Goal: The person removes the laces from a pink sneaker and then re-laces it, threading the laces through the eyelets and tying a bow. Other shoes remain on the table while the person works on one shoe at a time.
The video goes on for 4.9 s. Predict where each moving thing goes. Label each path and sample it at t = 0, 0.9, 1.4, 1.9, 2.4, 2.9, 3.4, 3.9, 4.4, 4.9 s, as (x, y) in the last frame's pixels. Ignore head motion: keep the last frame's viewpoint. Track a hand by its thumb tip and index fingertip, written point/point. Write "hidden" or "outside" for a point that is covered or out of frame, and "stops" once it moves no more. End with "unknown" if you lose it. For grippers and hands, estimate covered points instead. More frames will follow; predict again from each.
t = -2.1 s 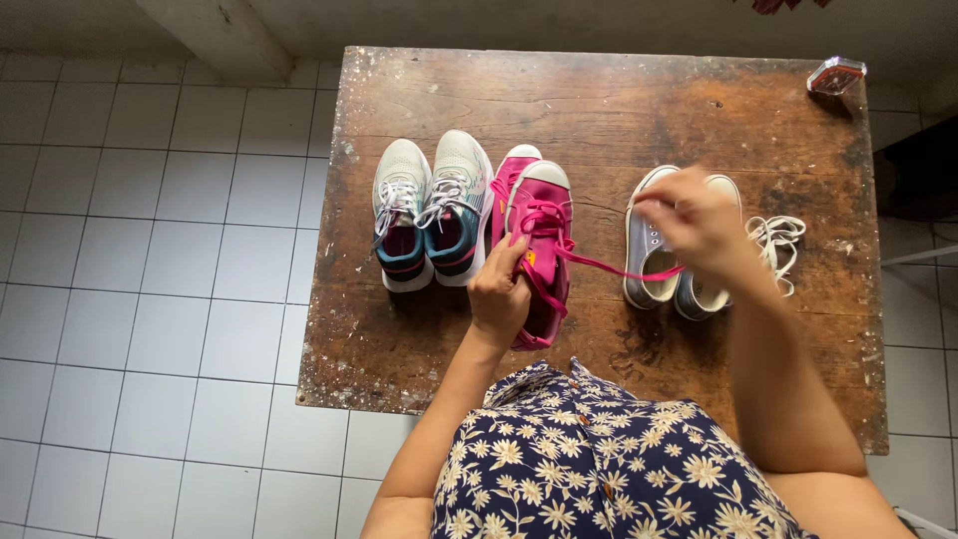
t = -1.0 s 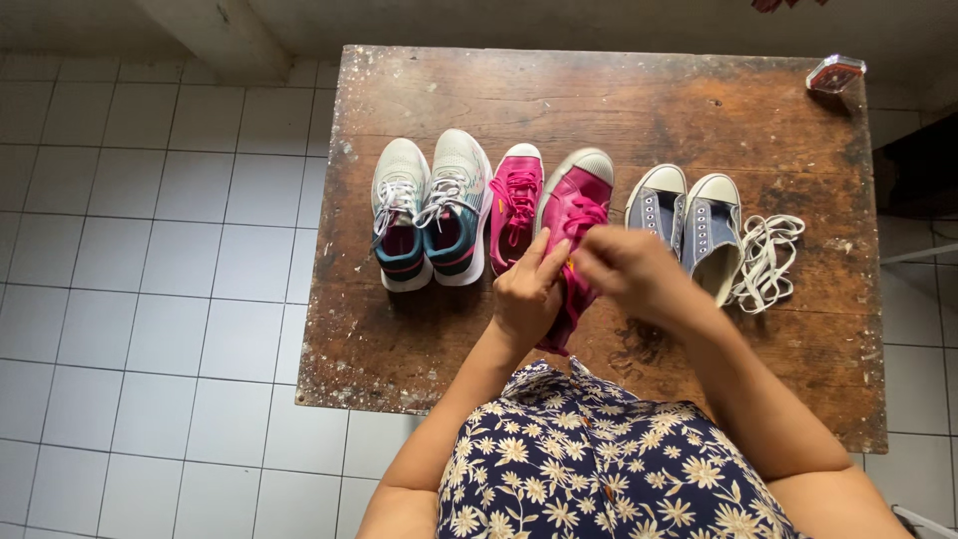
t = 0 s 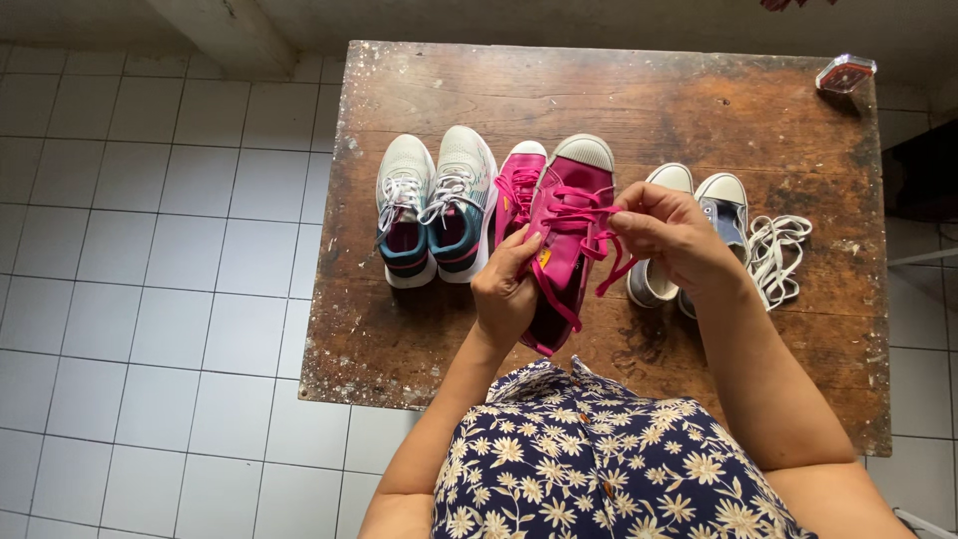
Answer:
pink sneaker with white toe cap: (566, 243) (549, 241) (539, 237) (553, 241) (549, 240) (543, 242) (545, 242) (554, 244) stops
pink shoelace: (584, 220) (559, 219) (550, 215) (565, 215) (563, 217) (550, 212) (556, 219) stops
left hand: (538, 258)/(535, 236) (519, 257)/(521, 232) (521, 253)/(514, 229) (526, 257)/(524, 233) (526, 257)/(523, 232) (516, 261)/(522, 233) (522, 255)/(517, 233) (530, 261)/(531, 236) (532, 257)/(529, 234) (520, 263)/(527, 236)
right hand: (622, 215)/(618, 214) (605, 284)/(574, 251) (610, 224)/(609, 228) (601, 219)/(591, 217) (583, 234)/(581, 233) (564, 256)/(577, 254) (595, 267)/(594, 264) (576, 230)/(571, 226) (579, 236)/(579, 236) (567, 272)/(580, 271)

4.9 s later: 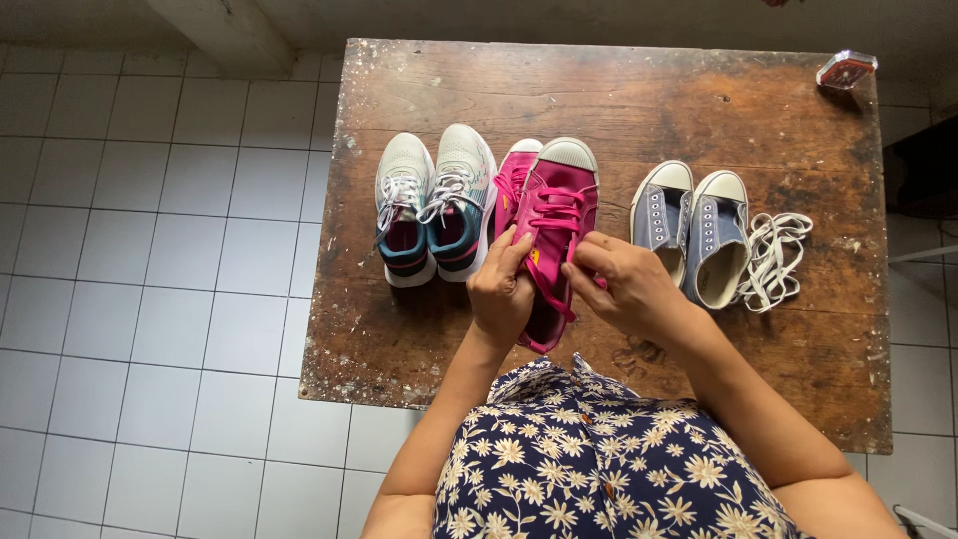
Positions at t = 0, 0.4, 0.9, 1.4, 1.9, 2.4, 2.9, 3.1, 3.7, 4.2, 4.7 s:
pink sneaker with white toe cap: (554, 244) (549, 242) (560, 246) (560, 245) (558, 245) (559, 245) (566, 248) (570, 269) (563, 255) stops
pink shoelace: (558, 217) (560, 221) (567, 222) (569, 218) (572, 215) (574, 218) (575, 217) (584, 247) (568, 234) stops
left hand: (519, 263)/(527, 235) (534, 260)/(522, 245) (543, 265)/(530, 253) (544, 269)/(540, 254) (548, 273)/(548, 250) (549, 270)/(556, 249) (553, 271)/(561, 260) (543, 274)/(552, 258) (539, 265)/(543, 246) (526, 263)/(526, 243) (537, 269)/(539, 251)
right hand: (566, 272)/(580, 271) (624, 257)/(617, 222) (571, 254)/(578, 241) (567, 251)/(568, 243) (568, 248)/(564, 239) (570, 250)/(572, 238) (554, 248)/(558, 239) (662, 151)/(651, 157) (567, 244)/(565, 226) (610, 169)/(618, 163) (575, 233)/(574, 218)

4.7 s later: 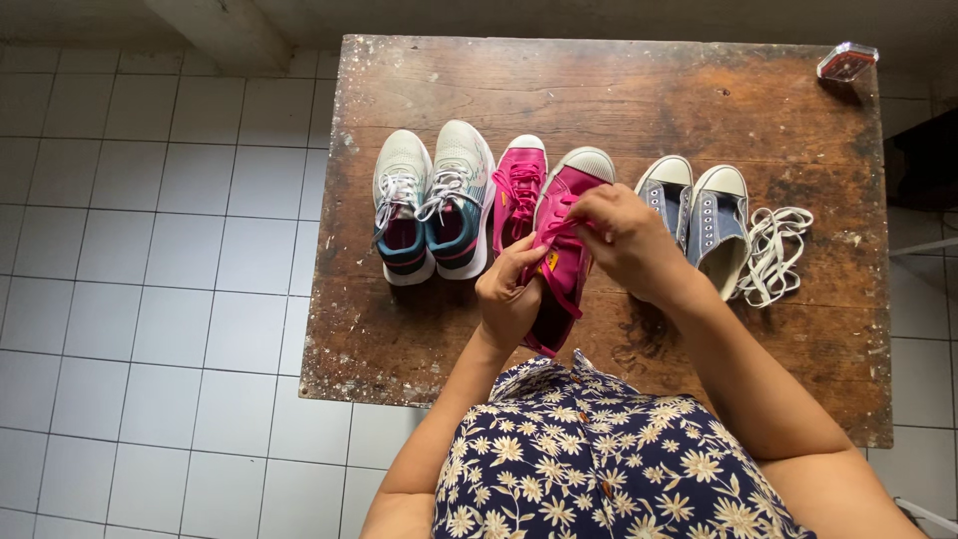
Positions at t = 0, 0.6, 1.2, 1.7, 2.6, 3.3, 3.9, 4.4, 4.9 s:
pink sneaker with white toe cap: (563, 250) (543, 239) (551, 239) (553, 240) (560, 240) (564, 242) (565, 245) stops
pink shoelace: (563, 225) (546, 213) (553, 214) (556, 215) (562, 216) (567, 220) (570, 223) stops
left hand: (536, 266)/(538, 248) (520, 247)/(514, 233) (525, 250)/(519, 234) (530, 257)/(526, 239) (539, 271)/(552, 255) (554, 268)/(567, 258) (559, 269)/(569, 258) (561, 275)/(566, 267) (542, 271)/(560, 266)
right hand: (574, 230)/(572, 214) (589, 266)/(570, 256) (582, 256)/(584, 243) (581, 252)/(581, 242) (579, 254)/(577, 242) (585, 260)/(586, 249) (578, 256)/(584, 247) (572, 269)/(575, 250) (585, 274)/(582, 252)

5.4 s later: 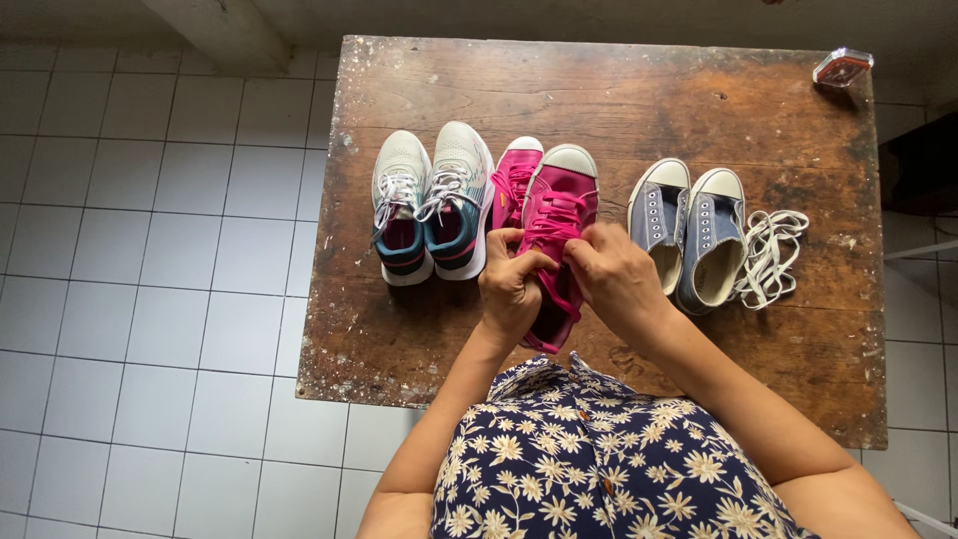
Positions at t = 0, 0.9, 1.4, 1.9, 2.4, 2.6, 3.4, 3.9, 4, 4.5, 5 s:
pink sneaker with white toe cap: (557, 247) (547, 247) (564, 254) (564, 255) (565, 266) (569, 264) (568, 250) stops
pink shoelace: (557, 223) (549, 227) (562, 233) (564, 229) (574, 229) (580, 229) (575, 219) (572, 222) (573, 223) (572, 218) (575, 216)
left hand: (529, 268)/(550, 262) (528, 269)/(541, 260) (539, 265)/(533, 246) (539, 267)/(537, 243) (550, 258)/(549, 237) (548, 251)/(548, 232) (543, 245)/(544, 229) (543, 246)/(543, 232) (541, 245)/(543, 231) (543, 243)/(545, 230) (550, 255)/(553, 238)
right hand: (569, 260)/(571, 252) (564, 268)/(571, 265) (565, 270)/(596, 247) (567, 273)/(584, 247) (589, 263)/(593, 254) (581, 283)/(586, 274) (573, 269)/(565, 256) (573, 256)/(570, 242) (570, 259)/(566, 245) (563, 255)/(568, 249) (567, 253)/(570, 238)

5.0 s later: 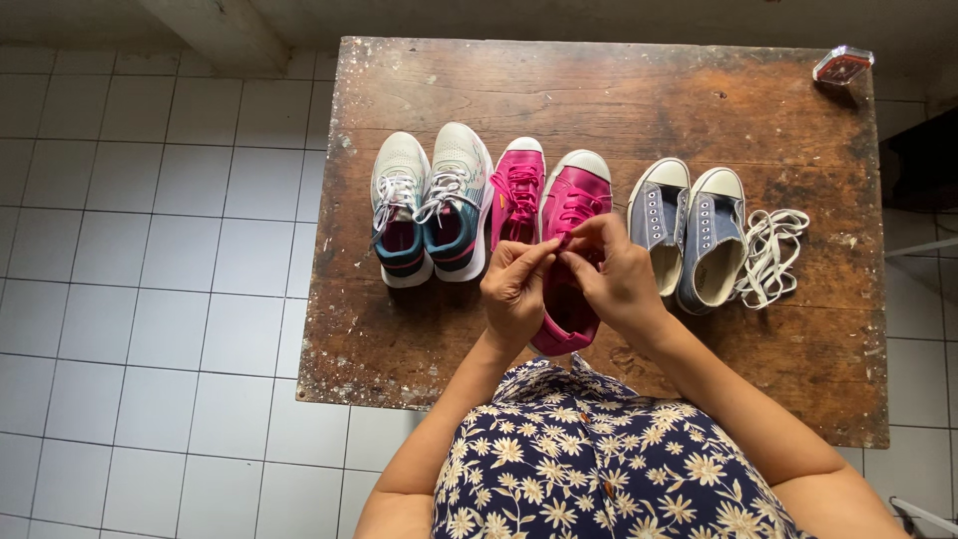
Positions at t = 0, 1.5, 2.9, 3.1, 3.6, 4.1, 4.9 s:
pink shoelace: (575, 217) (566, 230) (561, 234) (562, 233) (567, 237) (559, 234) (552, 232)
left hand: (549, 257)/(553, 240) (545, 255)/(538, 253) (542, 266)/(534, 259) (542, 270)/(538, 264) (547, 275)/(549, 264) stops
right hand: (567, 255)/(570, 240) (586, 247)/(587, 232) (586, 269)/(586, 242) (591, 246)/(594, 241) (601, 221)/(595, 215) (589, 245)/(586, 233) (586, 265)/(580, 254)

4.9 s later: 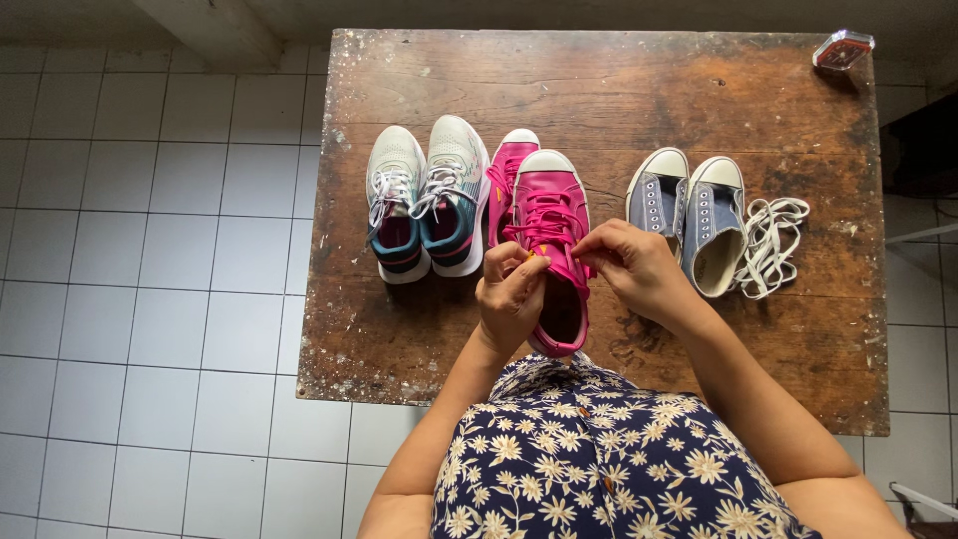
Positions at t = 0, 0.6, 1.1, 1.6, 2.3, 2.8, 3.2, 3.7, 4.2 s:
pink sneaker with white toe cap: (551, 252) (551, 252) (550, 250) (549, 251) (568, 252) (556, 264) (558, 263) (601, 242) (588, 261)
pink shoelace: (549, 226) (548, 225) (550, 224) (548, 222) (565, 233) (556, 235) (559, 227) (601, 211) (598, 231)
left hand: (538, 264)/(547, 257) (539, 263)/(547, 255) (551, 269)/(557, 262) (543, 263)/(550, 256) (548, 271)/(557, 266) (542, 263)/(540, 242) (549, 263)/(549, 245) (574, 253)/(572, 237) (569, 254)/(571, 245)
right hand: (584, 259)/(578, 248) (579, 261)/(577, 252) (571, 259)/(578, 253) (574, 264)/(561, 240) (739, 144)/(728, 157) (575, 235)/(571, 229) (566, 260)/(573, 240) (632, 240)/(621, 213) (594, 275)/(587, 265)

